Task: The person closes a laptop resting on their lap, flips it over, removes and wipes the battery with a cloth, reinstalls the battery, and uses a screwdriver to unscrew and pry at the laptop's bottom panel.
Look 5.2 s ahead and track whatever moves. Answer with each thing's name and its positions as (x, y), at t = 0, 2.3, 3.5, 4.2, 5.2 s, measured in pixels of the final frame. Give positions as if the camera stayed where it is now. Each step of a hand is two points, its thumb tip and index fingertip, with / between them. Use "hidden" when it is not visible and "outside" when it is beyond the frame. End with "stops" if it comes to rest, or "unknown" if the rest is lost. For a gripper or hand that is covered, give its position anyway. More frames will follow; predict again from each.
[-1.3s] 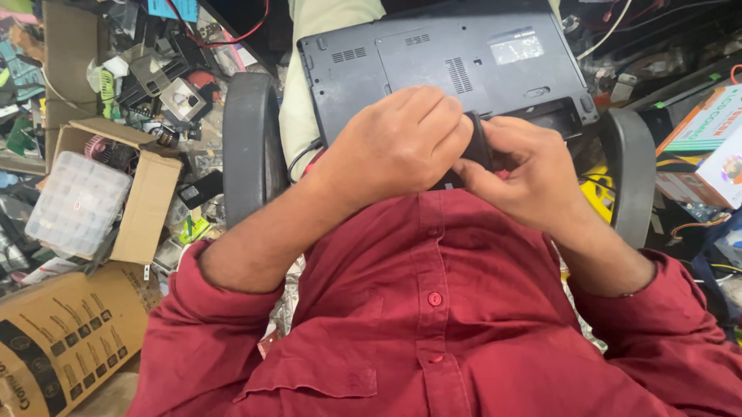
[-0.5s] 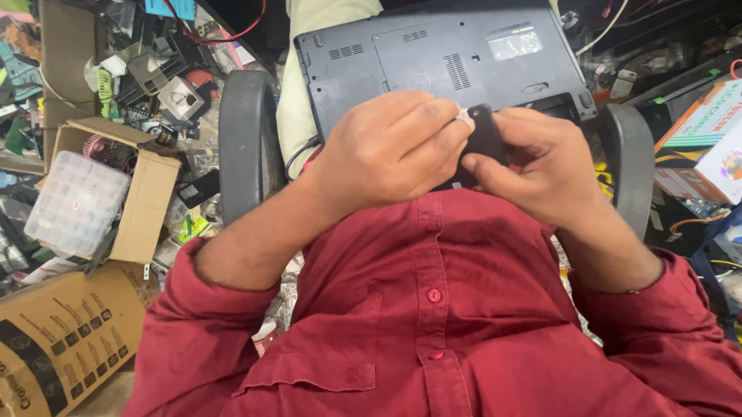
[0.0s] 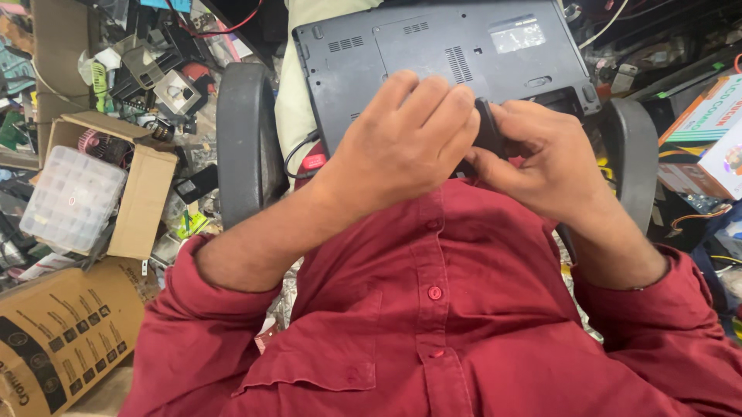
flat black battery-like module: (487, 133) (501, 110) (487, 121) (486, 123) (477, 114)
left hand: (451, 135)/(456, 110) outside/(274, 12) (412, 123)/(445, 101) (410, 121)/(446, 98) (414, 116)/(438, 92)
right hand: (472, 158)/(479, 133) (532, 120)/(537, 75) (532, 134)/(570, 103) (527, 147)/(566, 114) (514, 126)/(523, 104)

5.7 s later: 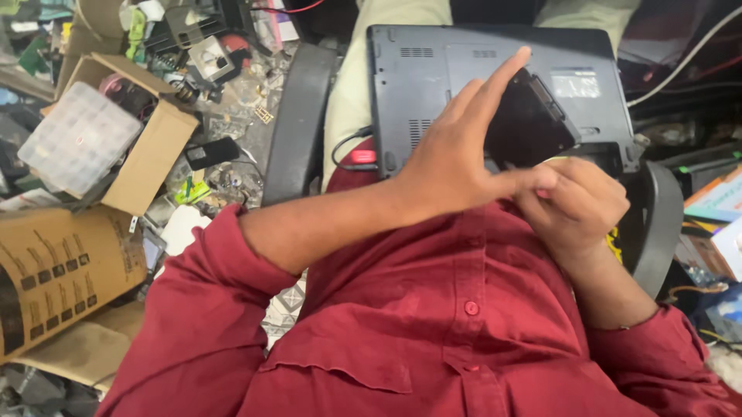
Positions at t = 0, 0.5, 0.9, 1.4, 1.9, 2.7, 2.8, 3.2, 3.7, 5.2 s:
dark gray laptop: (487, 98) (499, 101) (519, 88) (558, 99) (562, 109) (550, 119) (550, 115) (545, 116) (548, 118) (536, 104)
flat black battery-like module: (531, 122) outside outside (349, 77) (347, 87) (403, 88) (407, 85) (418, 86) (426, 86) hidden
left hand: (546, 189)/(520, 55) (389, 15)/outside (355, 25)/outside (342, 83)/(316, 25) (357, 76)/(337, 47) (422, 82)/(414, 56) (426, 86)/(415, 63) (429, 78)/(422, 68) (448, 82)/(430, 64) (440, 89)/(445, 40)
right hand: (519, 168)/(537, 177) (424, 10)/(450, 21) outside outside/(646, 21) (688, 26)/(657, 39) (664, 29)/(634, 42) (662, 31)/(632, 44) (655, 49)/(632, 56) (645, 51)/(631, 57) (620, 22)/(617, 35)

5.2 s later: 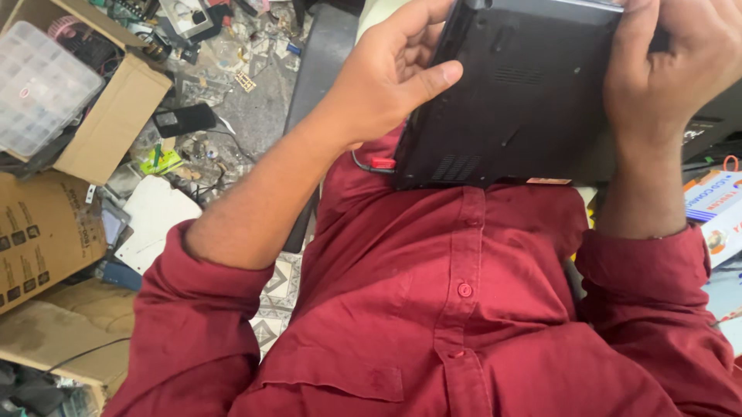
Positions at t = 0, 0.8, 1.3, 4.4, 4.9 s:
dark gray laptop: (545, 98) (534, 83) (529, 99) (536, 99) (536, 99)
left hand: (453, 71)/(463, 14) (450, 25)/outside (437, 1)/outside (637, 14)/(601, 11) unknown
right hand: (648, 16)/(640, 31) outside/(624, 12) unknown

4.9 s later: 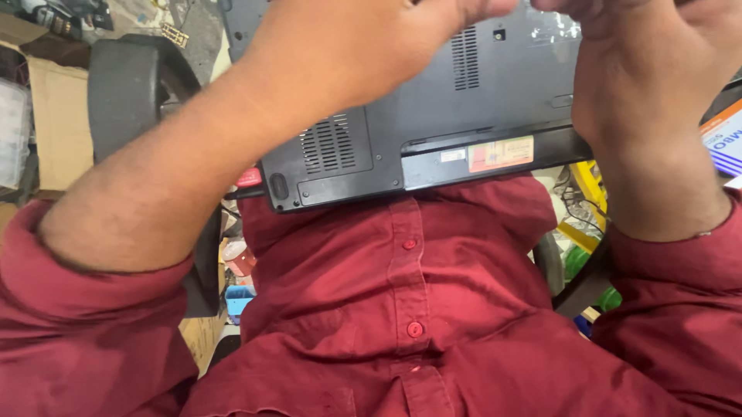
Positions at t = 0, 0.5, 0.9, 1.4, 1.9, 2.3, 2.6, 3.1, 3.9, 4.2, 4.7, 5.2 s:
blue screwdriver: hidden hidden hidden hidden (665, 149) (601, 172) (611, 165) (469, 154) (422, 159) (430, 164) (423, 163) (421, 160)
right hand: (591, 1)/(595, 13) outside/(706, 10) (694, 16)/(692, 49) outside (643, 151)/(729, 148) (581, 172)/(662, 164) (593, 168)/(620, 163) (463, 164)/(498, 133) (418, 159)/(444, 144) (428, 161)/(448, 145) (414, 158)/(433, 154) (400, 178)/(424, 148)

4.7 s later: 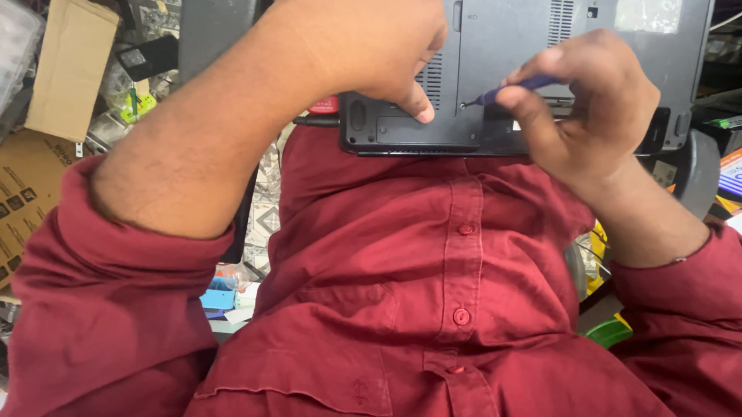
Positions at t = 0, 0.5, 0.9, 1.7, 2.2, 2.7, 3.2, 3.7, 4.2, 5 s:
blue screwdriver: (522, 87) (519, 84) (526, 78) (527, 77) (491, 74) (458, 71) (565, 103) (519, 130) (527, 124) (542, 113)
left hand: (417, 120)/(400, 68) (419, 128)/(402, 74) (419, 123)/(400, 69) (425, 121)/(418, 77) (425, 126)/(407, 84) (400, 87)/(390, 43) (447, 127)/(475, 90) (442, 122)/(471, 77) (445, 123)/(466, 78) (452, 126)/(478, 81)
right hand: (502, 90)/(552, 63) (480, 112)/(537, 61) (503, 92)/(545, 39) (512, 87)/(532, 46) (474, 104)/(448, 63) (437, 98)/(449, 9) (515, 127)/(592, 56) (489, 143)/(539, 98) (511, 140)/(563, 98) (524, 130)/(566, 83)

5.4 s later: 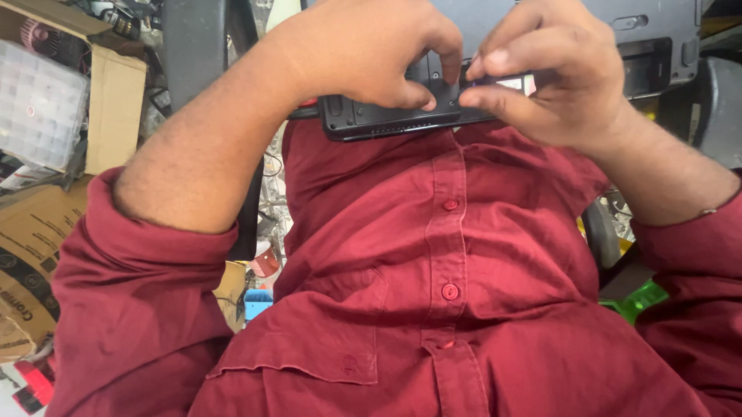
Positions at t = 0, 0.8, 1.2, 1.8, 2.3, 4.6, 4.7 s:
blue screwdriver: (478, 82) (502, 52) (514, 43) (506, 52) (472, 85) outside outside
metal tweezers: hidden hidden hidden hidden hidden outside (665, 35)
left hand: (424, 109)/(447, 72) (430, 108)/(448, 59) (435, 114)/(463, 62) (434, 114)/(463, 52) (443, 115)/(461, 70) outside/(433, 4) (465, 48)/(424, 28)
right hand: (477, 98)/(498, 44) (507, 61)/outside (519, 49)/outside (503, 67)/outside (478, 90)/(482, 55) outside (570, 63)/(625, 40)

